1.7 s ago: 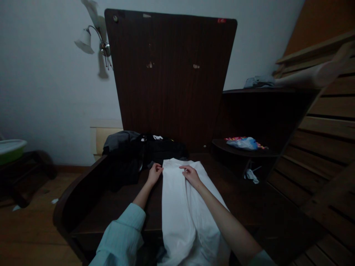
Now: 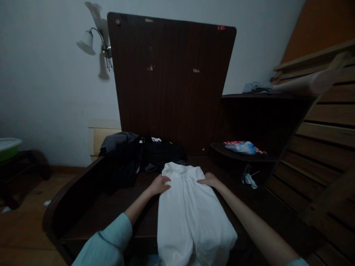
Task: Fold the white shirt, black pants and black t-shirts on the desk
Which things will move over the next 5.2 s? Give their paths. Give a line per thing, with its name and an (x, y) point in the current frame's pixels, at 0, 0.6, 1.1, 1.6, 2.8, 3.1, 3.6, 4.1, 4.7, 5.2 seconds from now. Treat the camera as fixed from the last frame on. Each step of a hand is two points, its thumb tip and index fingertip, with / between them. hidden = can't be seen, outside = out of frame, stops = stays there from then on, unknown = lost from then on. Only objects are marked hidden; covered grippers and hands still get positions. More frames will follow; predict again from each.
white shirt: (190, 211) (187, 207) (180, 201) (178, 198) (178, 191) (180, 193) stops
left hand: (168, 187)/(170, 182) (158, 165)/(164, 165) (166, 160)/(168, 160) (172, 206)/(170, 191) (170, 174)/(169, 170) (161, 173)/(163, 173) (158, 208)/(157, 211) (175, 215)/(178, 212) (172, 256)/(176, 237) (166, 227)/(167, 230)
right hand: (198, 182)/(202, 181) (194, 157)/(196, 159) (179, 159)/(179, 154) (184, 202)/(184, 189) (184, 174)/(183, 168) (189, 170)/(187, 170) (177, 200)/(176, 203) (181, 193)/(181, 193) (180, 197)/(179, 196) (179, 197)/(177, 196)

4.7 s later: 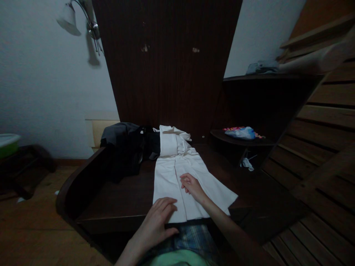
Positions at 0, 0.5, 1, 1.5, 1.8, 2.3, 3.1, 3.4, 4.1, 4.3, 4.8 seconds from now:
left hand: (176, 228)/(179, 213) (169, 206)/(171, 208) (171, 208)/(171, 206) (177, 216)/(176, 197) (171, 214)/(177, 199) (170, 215)/(175, 203) (155, 216)/(157, 200) (157, 218)/(161, 212) (157, 221)/(161, 220) stops
right hand: (181, 181)/(180, 179) (180, 181)/(179, 180) (179, 180)/(178, 192) (181, 183)/(177, 184) (184, 182)/(176, 184) (178, 184)/(174, 190) (183, 198)/(179, 192) (183, 197)/(179, 192) (186, 198)/(182, 194) (187, 197)/(183, 194) (182, 202)/(180, 192)

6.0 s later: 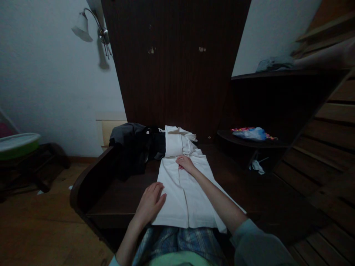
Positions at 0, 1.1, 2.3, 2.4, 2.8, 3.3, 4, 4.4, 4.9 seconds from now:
left hand: (163, 195)/(165, 188) (165, 198)/(167, 188) (166, 199)/(167, 189) (165, 198)/(167, 189) (165, 198)/(166, 189) (171, 169)/(169, 162) (171, 171)/(174, 165) (175, 174)/(175, 166) (181, 175)/(181, 170)
right hand: (176, 162)/(177, 161) (180, 162)/(177, 161) (182, 163)/(178, 161) (182, 162)/(179, 160) (174, 165)/(172, 162) (175, 168)/(171, 165) (175, 167)/(172, 166) (176, 162)/(172, 162) (210, 170)/(211, 169)

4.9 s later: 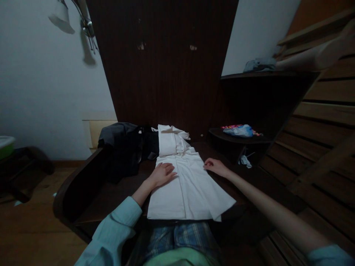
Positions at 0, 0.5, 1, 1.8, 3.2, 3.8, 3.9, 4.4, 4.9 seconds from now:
left hand: (176, 174)/(175, 169) (181, 192)/(187, 182) (163, 227)/(171, 200) (173, 224)/(177, 203) (186, 215)/(193, 217) (185, 218)/(193, 218) (185, 219)/(194, 220) (186, 214)/(193, 210) (187, 209)/(192, 210)
right hand: (204, 167)/(204, 166) (213, 188)/(212, 184) (192, 216)/(181, 206) (206, 218)/(193, 205) (227, 219)/(220, 214) (227, 220)/(216, 213) (226, 220)/(217, 213) (228, 218)/(221, 209) (229, 217)/(224, 211)

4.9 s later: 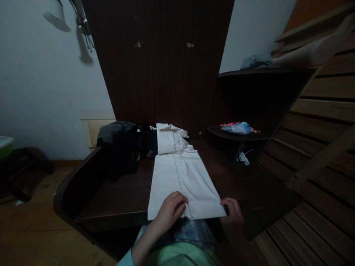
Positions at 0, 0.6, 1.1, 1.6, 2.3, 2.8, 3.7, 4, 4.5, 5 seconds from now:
left hand: (184, 205)/(189, 206) (183, 209)/(190, 207) (184, 209)/(189, 206) (182, 208)/(188, 207) (188, 208)/(190, 200) (187, 208)/(190, 202) (186, 194)/(186, 192) (179, 188)/(177, 189) (178, 188)/(178, 191) (180, 190)/(179, 192)
right hand: (226, 212)/(220, 206) (227, 215)/(217, 205) (224, 214)/(214, 204) (221, 217)/(213, 205) (220, 203)/(216, 200) (177, 159)/(181, 161) (172, 153)/(175, 161) (173, 156)/(173, 160) (176, 155)/(174, 158) (176, 157)/(176, 159)

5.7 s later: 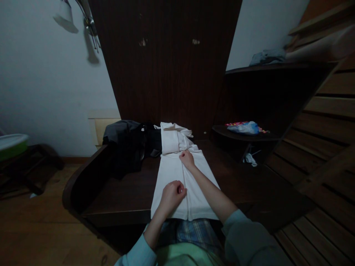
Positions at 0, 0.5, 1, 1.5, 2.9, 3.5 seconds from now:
left hand: (184, 190)/(184, 192) (185, 192)/(182, 196) (162, 161)/(161, 167) (161, 161)/(161, 166) (160, 160)/(160, 160) (159, 160)/(160, 162)

